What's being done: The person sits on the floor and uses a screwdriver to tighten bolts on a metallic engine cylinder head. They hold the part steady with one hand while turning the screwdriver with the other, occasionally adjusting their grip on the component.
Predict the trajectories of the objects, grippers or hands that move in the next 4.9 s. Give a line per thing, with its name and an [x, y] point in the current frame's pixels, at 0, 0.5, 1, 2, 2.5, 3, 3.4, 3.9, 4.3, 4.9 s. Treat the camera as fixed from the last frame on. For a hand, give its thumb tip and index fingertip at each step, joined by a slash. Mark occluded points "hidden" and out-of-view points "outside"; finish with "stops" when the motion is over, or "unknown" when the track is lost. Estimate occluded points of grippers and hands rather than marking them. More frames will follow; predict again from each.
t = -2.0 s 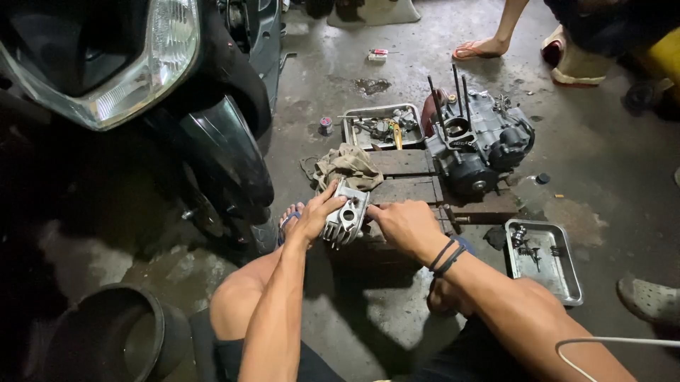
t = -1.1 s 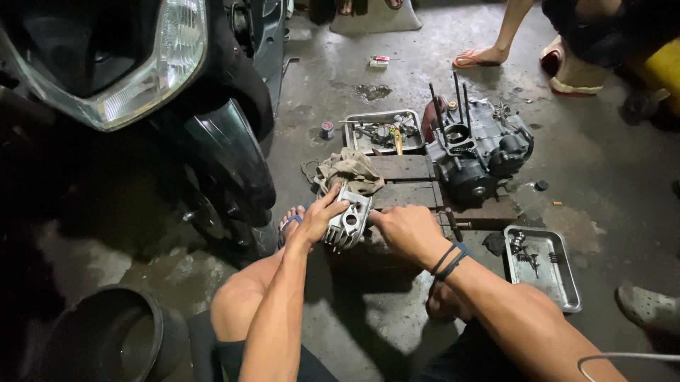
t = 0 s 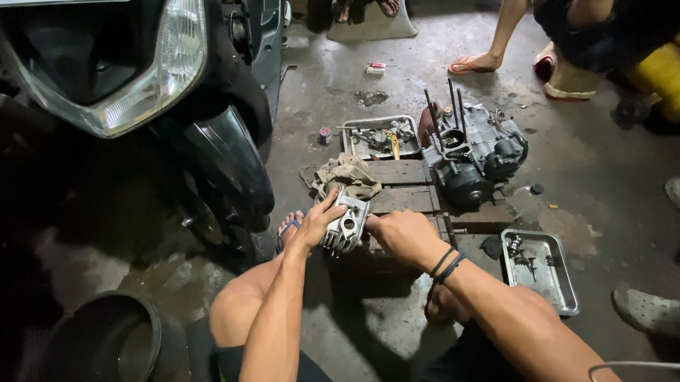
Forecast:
metal T-handle driver: [446, 230] [447, 231] [447, 230] [448, 229] [448, 231] [457, 222] [464, 219] [464, 224] stops
right hand: [382, 229]/[382, 233] [383, 230]/[379, 230] [381, 228]/[379, 230] [387, 223]/[383, 224] [388, 236]/[389, 237] [394, 225]/[393, 223] [383, 217]/[407, 225] [382, 216]/[402, 225] [382, 216]/[403, 227] [381, 215]/[409, 230]

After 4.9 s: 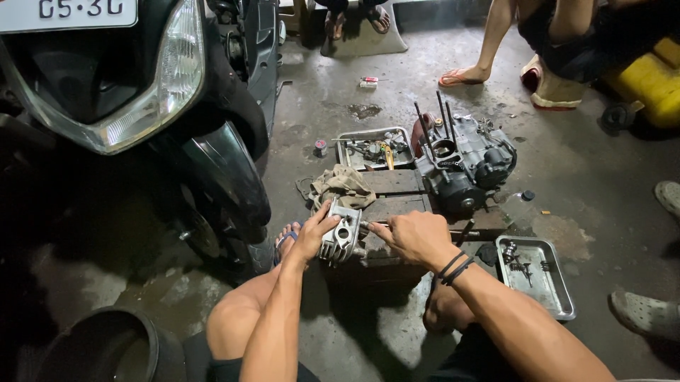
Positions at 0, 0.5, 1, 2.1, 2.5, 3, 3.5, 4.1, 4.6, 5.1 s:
right hand: [374, 224]/[402, 239] [375, 225]/[401, 242] [377, 226]/[401, 242] [377, 219]/[390, 220] [374, 217]/[387, 227] [374, 218]/[395, 230] [377, 231]/[396, 244] [381, 231]/[393, 238] [385, 231]/[388, 231] [384, 238]/[384, 236]

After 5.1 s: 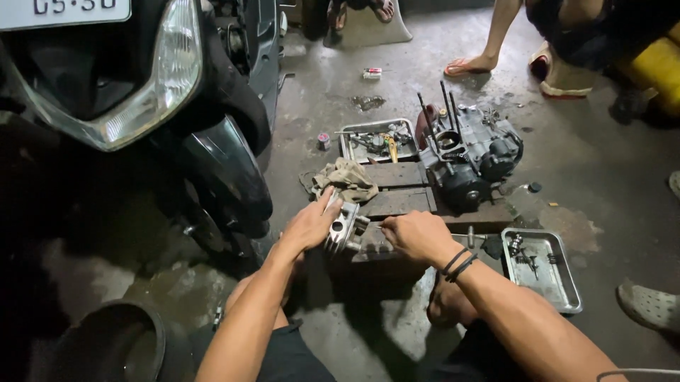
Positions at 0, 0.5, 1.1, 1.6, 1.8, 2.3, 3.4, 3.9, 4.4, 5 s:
metal T-handle driver: [460, 236] [449, 241] [445, 236] [439, 232] [437, 232] [435, 235] [439, 233] [440, 232] [438, 234] [454, 231]
left hand: [339, 200]/[331, 188] [351, 208]/[330, 191] [354, 214]/[335, 191] [350, 214]/[335, 191] [351, 215]/[337, 192] [353, 216]/[339, 192] [353, 216]/[338, 191] [353, 215]/[339, 191] [353, 214]/[339, 190] [350, 214]/[348, 179]
right hand: [388, 231]/[387, 229] [379, 234]/[379, 233] [376, 228]/[376, 228] [374, 230]/[375, 232] [375, 236]/[376, 237] [373, 237]/[370, 238] [379, 228]/[377, 232] [382, 229]/[379, 231] [380, 228]/[372, 227] [384, 214]/[385, 211]

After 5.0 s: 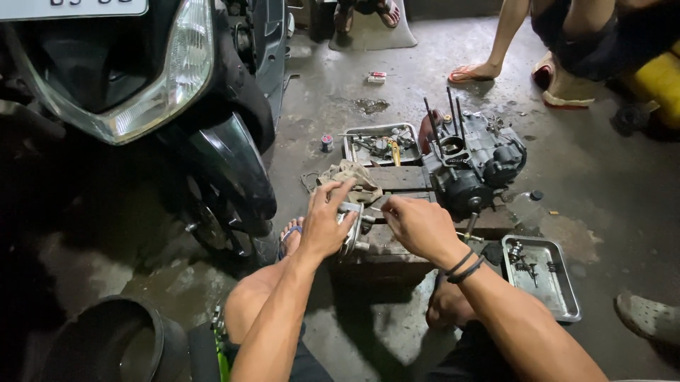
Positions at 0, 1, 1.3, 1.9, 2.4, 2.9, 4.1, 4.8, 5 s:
metal T-handle driver: [459, 233] [425, 230] [408, 250] [439, 267] [412, 271] [411, 269] [399, 272] stops
left hand: [354, 215]/[354, 180] [364, 214]/[365, 212] [367, 215]/[368, 212] [359, 213]/[366, 194] [354, 213]/[358, 197] stops
right hand: [389, 215]/[390, 213] [397, 222]/[391, 218] [402, 243]/[379, 235] [417, 249]/[401, 232] [391, 247]/[394, 243] [400, 253]/[390, 241] [374, 246]/[370, 243] stops

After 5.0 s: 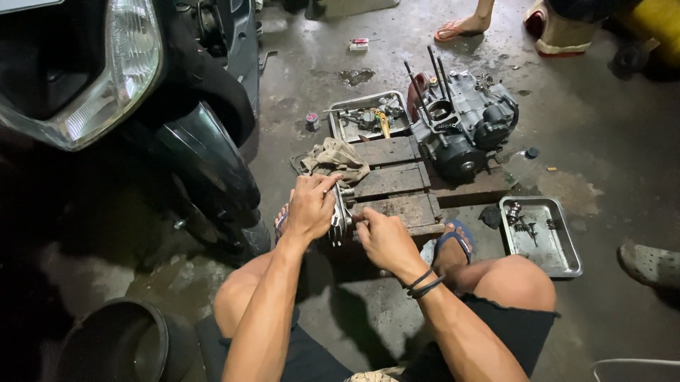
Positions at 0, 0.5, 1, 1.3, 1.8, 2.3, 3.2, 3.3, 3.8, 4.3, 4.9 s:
metal T-handle driver: [389, 255] [385, 256] [383, 256] [387, 256] [383, 257] [382, 257] [425, 192] [425, 191] [423, 201] stops
right hand: [361, 226]/[357, 222] [360, 228]/[358, 222] [358, 228]/[354, 222] [358, 227]/[355, 223] [357, 228]/[355, 222] [361, 226]/[354, 219] [368, 204]/[365, 202] [368, 203]/[365, 203] [368, 208]/[363, 208] [366, 206]/[361, 205] [367, 202]/[361, 205]

